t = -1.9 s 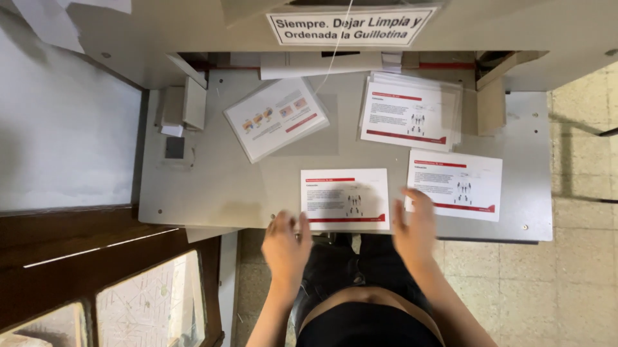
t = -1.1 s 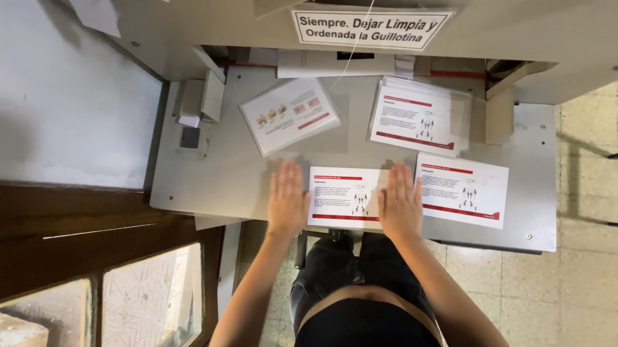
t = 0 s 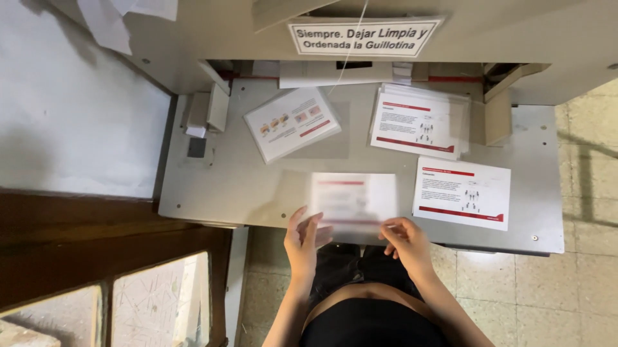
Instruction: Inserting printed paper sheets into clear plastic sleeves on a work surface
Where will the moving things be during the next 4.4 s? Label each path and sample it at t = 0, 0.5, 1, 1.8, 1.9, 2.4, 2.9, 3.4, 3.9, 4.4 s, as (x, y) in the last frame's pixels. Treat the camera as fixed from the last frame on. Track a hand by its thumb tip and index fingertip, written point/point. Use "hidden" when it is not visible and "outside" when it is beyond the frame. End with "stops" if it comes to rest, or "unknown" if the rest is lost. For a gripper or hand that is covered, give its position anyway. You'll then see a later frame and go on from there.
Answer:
white printed sheet with red stripes: (353, 202) (353, 202) (353, 202) (353, 202) (353, 202) (353, 202) (355, 177) stops
clear plastic sleeve: (351, 204) (355, 204) (355, 202) (355, 199) (355, 199) (353, 200) (356, 175) stops
left hand: (312, 218)/(307, 209) (318, 210)/(310, 203) (318, 209)/(311, 202) (308, 211)/(297, 201) (316, 217)/(303, 200) (319, 222)/(324, 213) (317, 171)/(316, 169) (321, 178)/(315, 178) (321, 163)/(318, 166) (320, 164)/(316, 171)
right hand: (381, 228)/(383, 226) (389, 216)/(389, 218) (396, 208)/(391, 214) (400, 207)/(409, 219) (405, 212)/(415, 220) (379, 231)/(381, 211) (399, 170)/(408, 167) (389, 182)/(396, 180) (396, 163)/(394, 168) (391, 161)/(391, 168)

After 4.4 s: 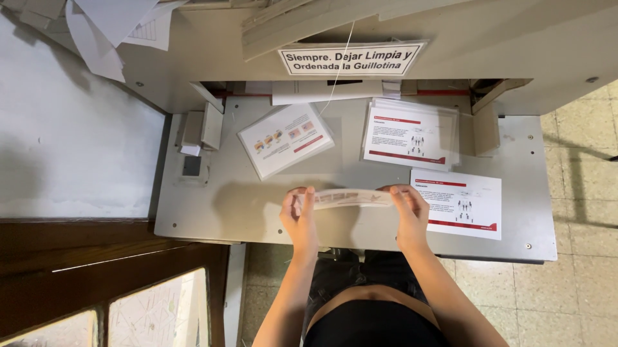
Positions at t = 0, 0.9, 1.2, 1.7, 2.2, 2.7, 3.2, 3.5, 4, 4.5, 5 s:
white printed sheet with red stripes: (351, 198) (350, 200) (350, 200) (347, 199) (338, 200) (347, 193) (353, 199) (353, 199) (355, 199) (354, 195) (354, 205)
clear plastic sleeve: (351, 198) (350, 200) (350, 200) (347, 199) (338, 200) (347, 194) (354, 199) (354, 199) (355, 199) (354, 195) (354, 205)
left hand: (314, 185)/(310, 192) (312, 188)/(309, 195) (309, 188)/(308, 193) (302, 187)/(302, 192) (314, 200)/(296, 184) (338, 196)/(334, 196) (345, 200)/(337, 188) (345, 200)/(335, 186) (344, 202)/(335, 192) (345, 205)/(337, 205) (337, 213)/(334, 210)
right hand: (383, 182)/(384, 188) (386, 184)/(382, 190) (387, 183)/(382, 190) (384, 187)/(382, 188) (345, 195)/(344, 199) (361, 199)/(370, 194) (357, 202)/(369, 192) (355, 201)/(366, 190) (351, 202)/(360, 192) (350, 204)/(358, 195) (425, 189)/(366, 196)

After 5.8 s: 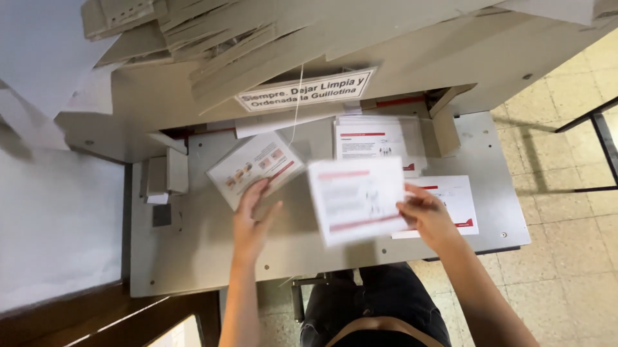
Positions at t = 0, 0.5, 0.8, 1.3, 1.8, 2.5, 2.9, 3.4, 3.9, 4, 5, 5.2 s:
white printed sheet with red stripes: (359, 200) (371, 148) stops
clear plastic sleeve: (362, 200) (374, 148) stops
white printed sheet with red stripes: (434, 206) (434, 206) (434, 206) (429, 207) (434, 208) (453, 223) (450, 224) (437, 214) (396, 222) (396, 214) (427, 203) (427, 203)
clear plastic sleeve: (256, 171) (256, 163) (255, 164) (252, 170) (274, 211) (318, 240) (321, 242) (299, 231) (288, 245) stops
left hand: (283, 202)/(264, 179) (269, 194)/(247, 171) (266, 198)/(248, 174) (243, 200)/(250, 183) (267, 252)/(279, 234) (322, 279)/(319, 267) (324, 274)/(321, 257) (291, 265)/(295, 256) (288, 278)/(286, 283) (288, 270)/(284, 266) (282, 269)/(278, 257) (285, 270)/(280, 258)
right hand: (401, 206)/(404, 185) (403, 150)/(417, 136) (433, 181)/(451, 170) (436, 219)/(480, 201) (448, 217)/(470, 216) (497, 225)/(502, 204) (488, 224)/(489, 206) (472, 225)/(473, 223) (433, 219)/(435, 216) (433, 214)/(435, 213) (308, 237)/(300, 211) (357, 210)/(361, 187)

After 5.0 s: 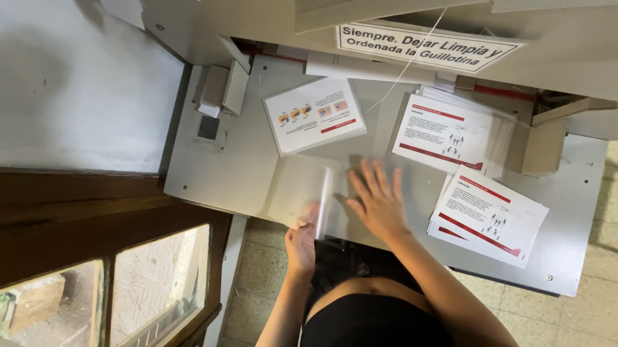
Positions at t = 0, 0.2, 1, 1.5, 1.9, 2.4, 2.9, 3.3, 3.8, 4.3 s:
white printed sheet with red stripes: (491, 216) (491, 216) (493, 213) (498, 209) (391, 204) (379, 205) (367, 197) stops
clear plastic sleeve: (322, 200) (323, 200) (337, 188) (336, 188) (373, 200) (330, 192) (317, 189) stops
left hand: (313, 221)/(312, 208) (314, 222)/(312, 209) (321, 206)/(314, 213) (325, 213)/(319, 222) (357, 226)/(358, 221) (295, 210)/(304, 200) (238, 203)/(232, 205) (301, 200)/(317, 209) (322, 201)/(325, 207) (319, 205)/(320, 212)
right hand: (347, 200)/(349, 171) (407, 193)/(423, 171) (489, 228)/(547, 234) (532, 231)/(549, 233) (426, 211)/(431, 207) (414, 208)/(416, 206) (397, 199)/(405, 195) (398, 197)/(406, 193) (405, 198)/(415, 191) (403, 200)/(412, 197)

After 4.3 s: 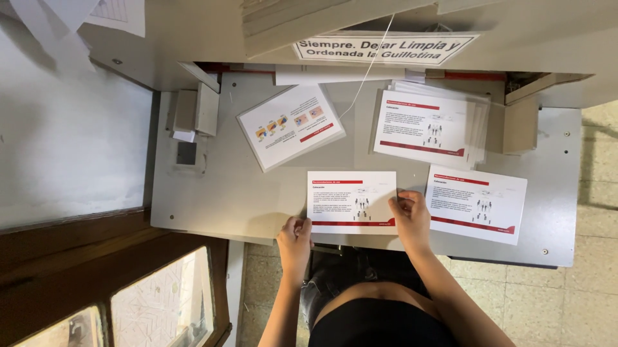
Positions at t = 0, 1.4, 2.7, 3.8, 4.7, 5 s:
left hand: (307, 220)/(310, 226) (308, 220)/(311, 225) (309, 220)/(312, 225) (299, 220)/(298, 221) (369, 226)/(356, 197) (385, 257)/(370, 215)

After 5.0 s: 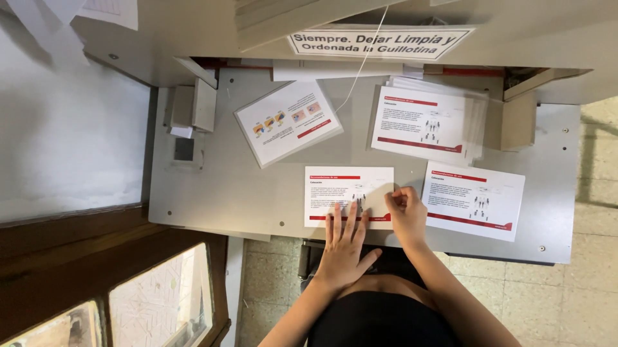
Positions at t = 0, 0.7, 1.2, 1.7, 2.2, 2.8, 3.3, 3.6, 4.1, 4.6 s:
left hand: (382, 252)/(367, 211) (379, 255)/(365, 215) (368, 257)/(374, 235) (352, 252)/(353, 230) (353, 253)/(353, 230) (357, 254)/(354, 230) stops

